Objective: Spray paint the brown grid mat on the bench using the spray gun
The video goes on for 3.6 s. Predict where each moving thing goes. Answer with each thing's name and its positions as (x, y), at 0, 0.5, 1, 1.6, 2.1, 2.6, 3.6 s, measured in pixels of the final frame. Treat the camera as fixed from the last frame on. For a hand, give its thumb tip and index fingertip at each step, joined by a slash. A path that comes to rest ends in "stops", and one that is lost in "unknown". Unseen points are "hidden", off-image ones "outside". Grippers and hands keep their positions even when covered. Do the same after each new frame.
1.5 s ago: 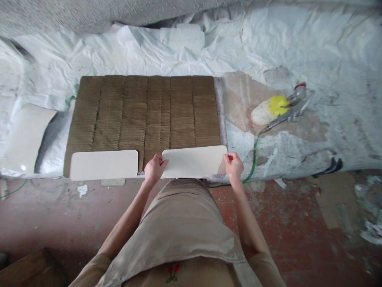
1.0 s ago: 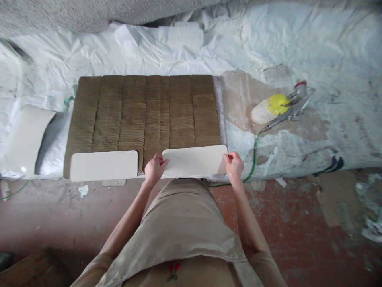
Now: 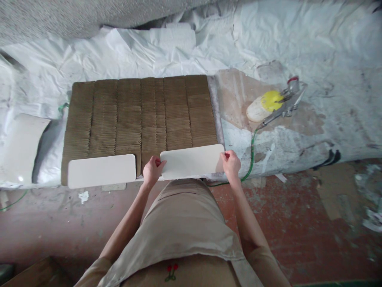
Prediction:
left hand: (164, 162)/(160, 164) (164, 160)/(160, 162) (165, 161)/(161, 163) (166, 161)/(162, 163) (167, 160)/(161, 161) (178, 165)/(186, 157) (187, 169)/(191, 156)

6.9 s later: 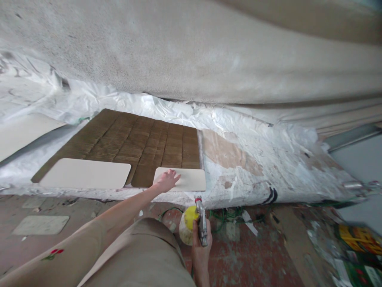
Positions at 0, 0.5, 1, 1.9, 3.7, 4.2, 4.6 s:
metal spray gun with yellow and white cup: hidden hidden (192, 220) (197, 212) (200, 231) (195, 230) (191, 229)

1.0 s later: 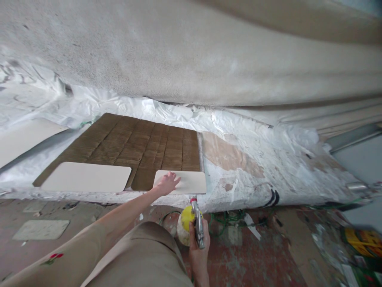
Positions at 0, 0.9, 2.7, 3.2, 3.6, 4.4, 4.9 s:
metal spray gun with yellow and white cup: (192, 223) (197, 215) (200, 235) (195, 234) (191, 233) (186, 227) (182, 225)
right hand: (191, 225)/(194, 223) (198, 214)/(199, 212) (200, 235)/(201, 232) unknown

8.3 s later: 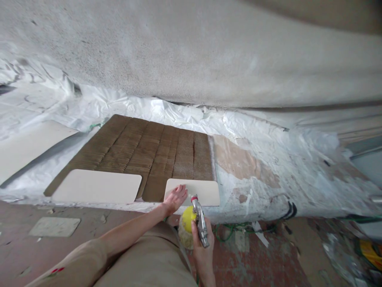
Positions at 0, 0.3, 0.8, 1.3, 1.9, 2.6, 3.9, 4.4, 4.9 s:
metal spray gun with yellow and white cup: (195, 222) (197, 220) (201, 212) (205, 207) (217, 202) (221, 201) (210, 221) (208, 224) (200, 228)
right hand: (194, 224)/(195, 223) (197, 221)/(197, 219) (201, 213)/(202, 211) (205, 206)/(205, 203) (218, 199)/(218, 198) (222, 198)/(221, 198) (211, 221)/(211, 218) (207, 224)/(207, 223) (201, 229)/(201, 228)

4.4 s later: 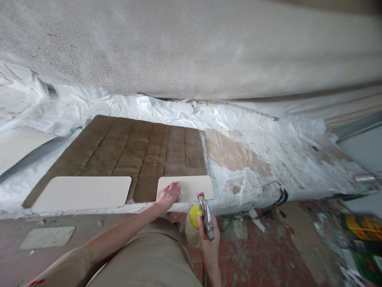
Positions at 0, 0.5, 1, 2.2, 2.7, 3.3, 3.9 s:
metal spray gun with yellow and white cup: (201, 218) (193, 223) (207, 223) hidden (194, 232) (190, 228) (195, 224)
right hand: (200, 218)/(201, 217) (194, 224)/(194, 222) (207, 223)/(209, 219) unknown

